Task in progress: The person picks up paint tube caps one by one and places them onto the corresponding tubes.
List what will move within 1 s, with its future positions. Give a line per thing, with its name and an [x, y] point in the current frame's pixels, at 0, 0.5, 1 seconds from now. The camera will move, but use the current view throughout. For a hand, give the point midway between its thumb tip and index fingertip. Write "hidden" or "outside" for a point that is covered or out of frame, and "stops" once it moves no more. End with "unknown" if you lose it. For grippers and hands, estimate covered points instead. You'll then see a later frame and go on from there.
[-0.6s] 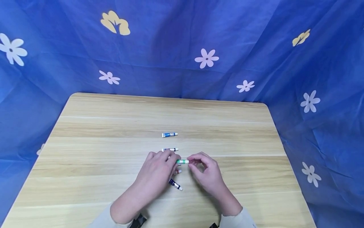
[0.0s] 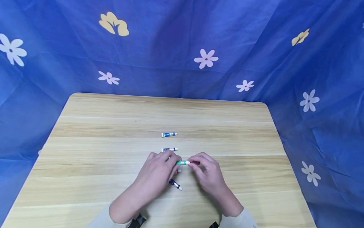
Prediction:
green paint tube: [182, 163] [182, 165] [178, 180]
left hand: [170, 165] [171, 168] [168, 181]
right hand: [178, 164] [176, 166] [184, 158]

